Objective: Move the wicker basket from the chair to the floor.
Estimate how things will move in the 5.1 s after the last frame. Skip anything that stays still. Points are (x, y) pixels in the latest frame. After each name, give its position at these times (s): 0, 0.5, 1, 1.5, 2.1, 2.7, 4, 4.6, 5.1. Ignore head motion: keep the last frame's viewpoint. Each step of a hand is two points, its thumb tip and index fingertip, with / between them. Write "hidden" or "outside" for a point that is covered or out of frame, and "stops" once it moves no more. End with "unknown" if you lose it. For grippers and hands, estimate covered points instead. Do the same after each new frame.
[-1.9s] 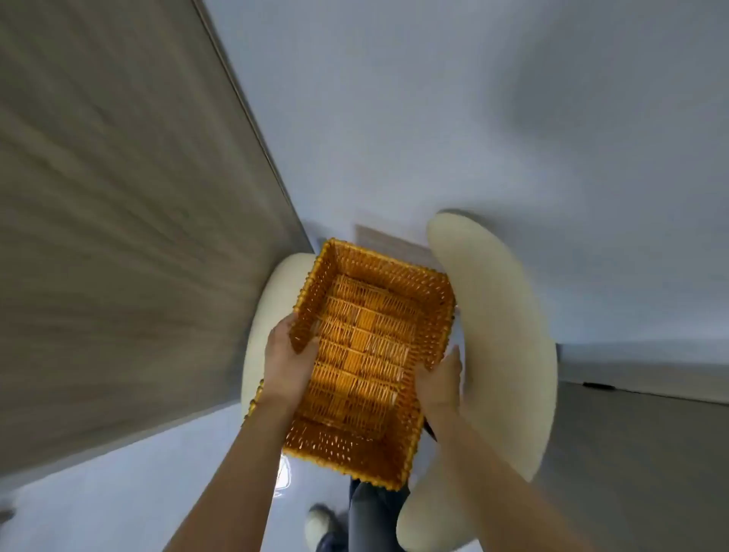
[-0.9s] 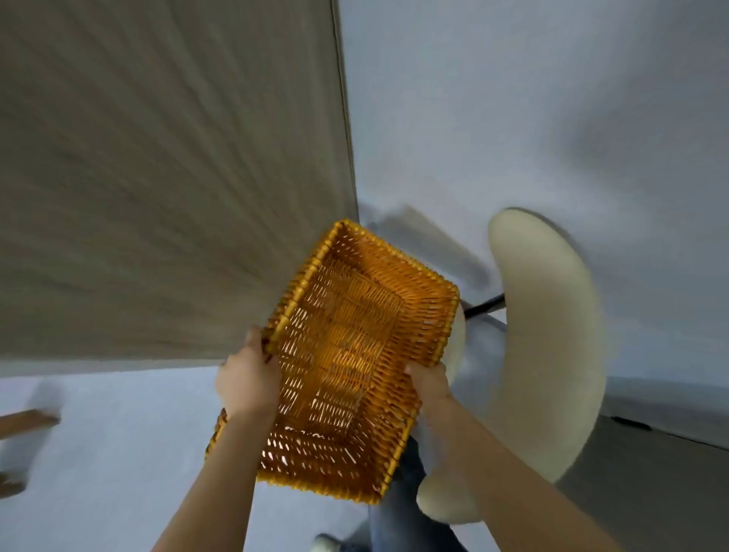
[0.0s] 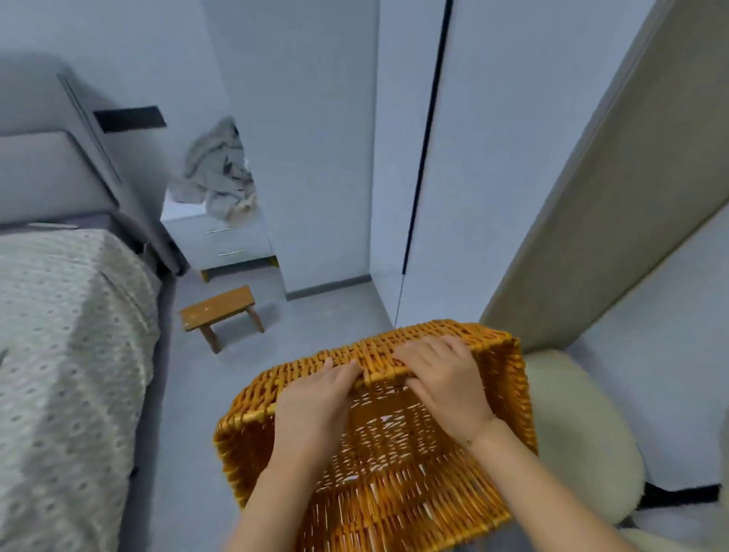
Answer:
orange wicker basket: (378, 444) (307, 345) (284, 265) (271, 249) (311, 273) (315, 306) (328, 298) stops
left hand: (347, 411)/(358, 379) (282, 299)/(275, 296) (247, 232)/(241, 245) (248, 209)/(242, 217) (293, 241)/(288, 248) (300, 281)/(294, 283) (290, 296)/(289, 290) (255, 241)/(255, 241) (160, 198)/(165, 195)
right hand: (403, 376)/(393, 356) (318, 290)/(314, 279) (272, 220)/(269, 214) (272, 213)/(279, 205) (330, 280)/(350, 288) (328, 321)/(324, 324) (307, 323)/(309, 326) (277, 241)/(281, 241) (201, 199)/(195, 193)

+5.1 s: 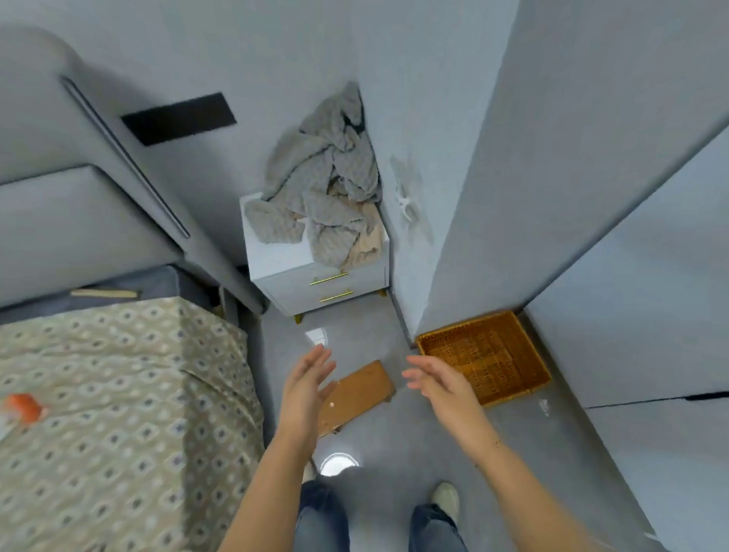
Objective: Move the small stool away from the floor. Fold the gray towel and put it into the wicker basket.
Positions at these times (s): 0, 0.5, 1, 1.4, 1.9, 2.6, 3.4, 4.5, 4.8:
small wooden stool: (351, 398) (351, 398) (351, 399) (346, 414) (328, 376) hidden hidden hidden hidden
small gray towel: (273, 222) (273, 222) (273, 222) (273, 222) (273, 222) (273, 222) (273, 222) (269, 239) (269, 237)
left hand: (324, 365)/(325, 347) (306, 354)/(312, 345) (348, 376)/(344, 370) (349, 392)/(349, 394) (332, 334)/(335, 325) (295, 242)/(295, 232) (293, 240)/(289, 225) (278, 257)/(273, 256) (288, 260)/(287, 250)
right hand: (416, 376)/(404, 363) (346, 347)/(342, 346) (367, 360)/(366, 358) (363, 383)/(365, 387) (348, 324)/(349, 320) (320, 242)/(323, 236) (315, 233)/(315, 211) (297, 240)/(293, 231) (294, 235)/(288, 227)

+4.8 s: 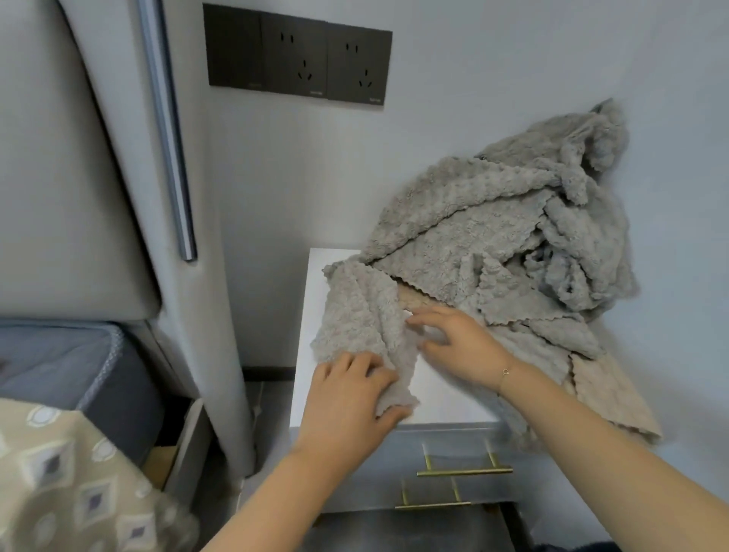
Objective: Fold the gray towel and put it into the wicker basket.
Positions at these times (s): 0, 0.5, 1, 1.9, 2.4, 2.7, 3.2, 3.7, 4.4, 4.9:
small gray towel: (364, 328) (352, 331) (366, 338) (356, 347) (375, 371) (384, 389) (355, 393) (344, 392) (328, 356) (343, 346)
left hand: (412, 400)/(400, 369) (294, 354)/(295, 323) (372, 380)/(365, 351) (325, 435)/(332, 354) (328, 415)/(323, 412) (332, 403)/(319, 400) (278, 354)/(267, 374) (307, 359)/(296, 362) (288, 372)/(273, 383) (297, 350)/(299, 388)
right hand: (418, 339)/(406, 319) (416, 336)/(415, 346) (412, 369)/(427, 367) (392, 430)/(387, 394) (471, 396)/(475, 395) (464, 336)/(459, 332) (409, 326)/(414, 326) (391, 387)/(394, 385) (375, 331)/(349, 323) (390, 377)/(382, 361)

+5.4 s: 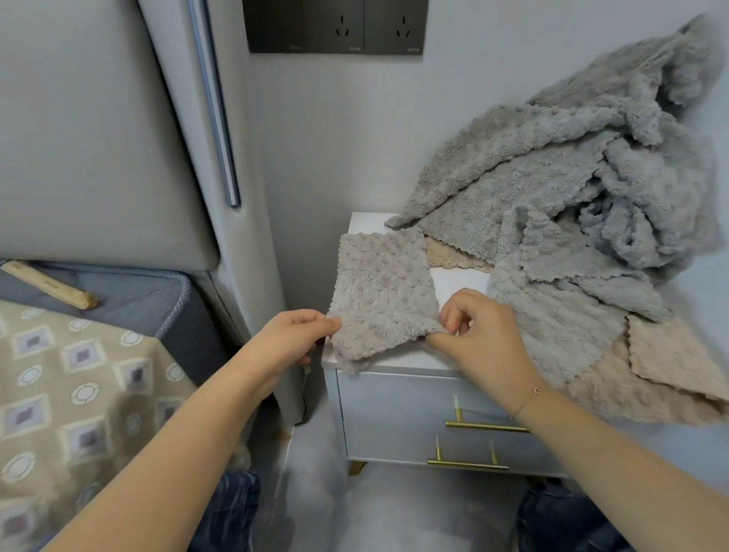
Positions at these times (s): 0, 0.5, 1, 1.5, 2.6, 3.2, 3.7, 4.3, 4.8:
small gray towel: (385, 296) (385, 309) (384, 310) (387, 306) (381, 299) (384, 302) (388, 306) (384, 308) (381, 312)
left hand: (341, 317)/(339, 337) (345, 322)/(326, 346) (333, 336)/(315, 326) (350, 372)/(367, 345) (361, 326)/(338, 307) (364, 379)/(363, 329) (364, 353)/(352, 349) (355, 329)/(327, 360) (359, 326)/(327, 356)
right hand: (433, 339)/(453, 337) (425, 379)/(425, 353) (438, 387)/(414, 357) (443, 364)/(419, 353) (425, 327)/(423, 315) (418, 374)/(415, 325) (421, 351)/(429, 349) (414, 316)/(471, 336) (414, 317)/(466, 335)

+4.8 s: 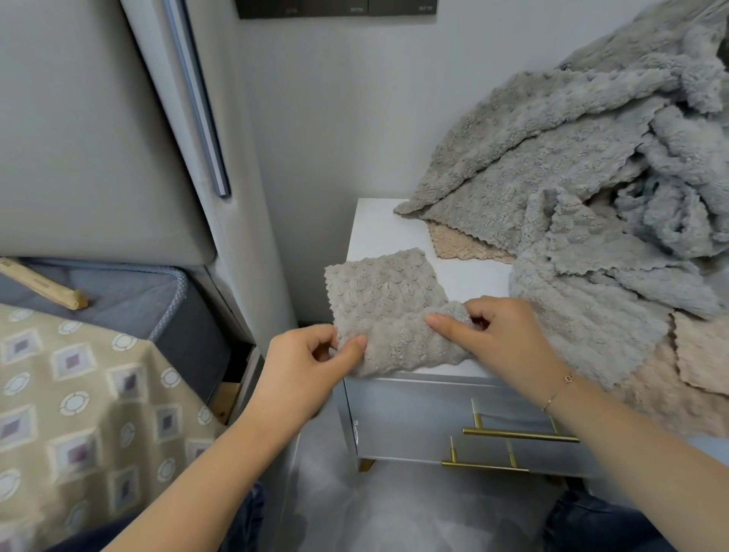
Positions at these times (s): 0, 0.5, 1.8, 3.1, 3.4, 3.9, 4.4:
small gray towel: (392, 313) (390, 315) (398, 312) (398, 318) (405, 332) (400, 306) (408, 308)
left hand: (368, 330)/(332, 361) (364, 347)/(348, 326) (365, 345)/(361, 339) (380, 386)/(369, 319) (376, 363)/(368, 330) (372, 284)/(344, 302) (382, 285)/(348, 309)
right hand: (430, 318)/(489, 338) (426, 322)/(454, 311) (437, 342)/(447, 338) (427, 368)/(418, 308) (435, 360)/(428, 322) (416, 288)/(440, 302) (416, 291)/(422, 306)

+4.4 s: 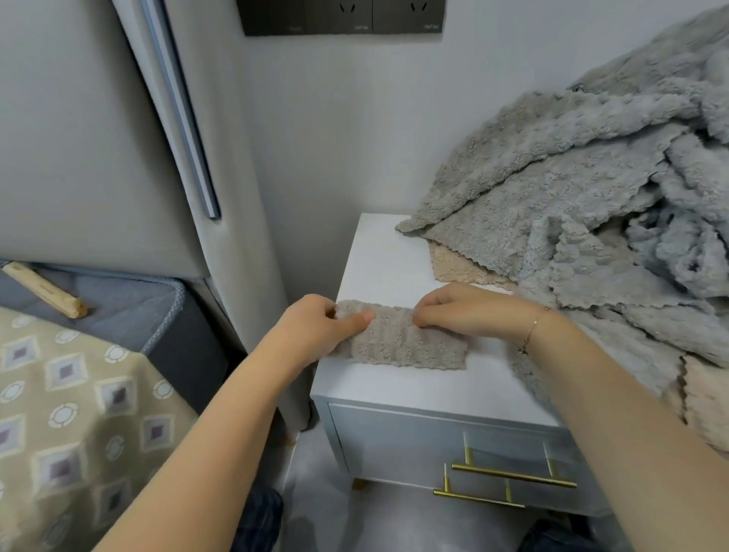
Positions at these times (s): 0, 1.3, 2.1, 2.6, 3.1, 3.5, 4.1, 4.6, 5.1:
small gray towel: (399, 336) hidden outside outside outside outside hidden hidden hidden
small gray towel: (604, 307) (604, 307) (604, 307) (604, 307) (604, 307) (604, 307) (604, 307) (604, 307) (595, 320)
left hand: (373, 311)/(337, 334) outside outside outside outside outside outside (584, 448)/(620, 444) (606, 431)/(609, 385)

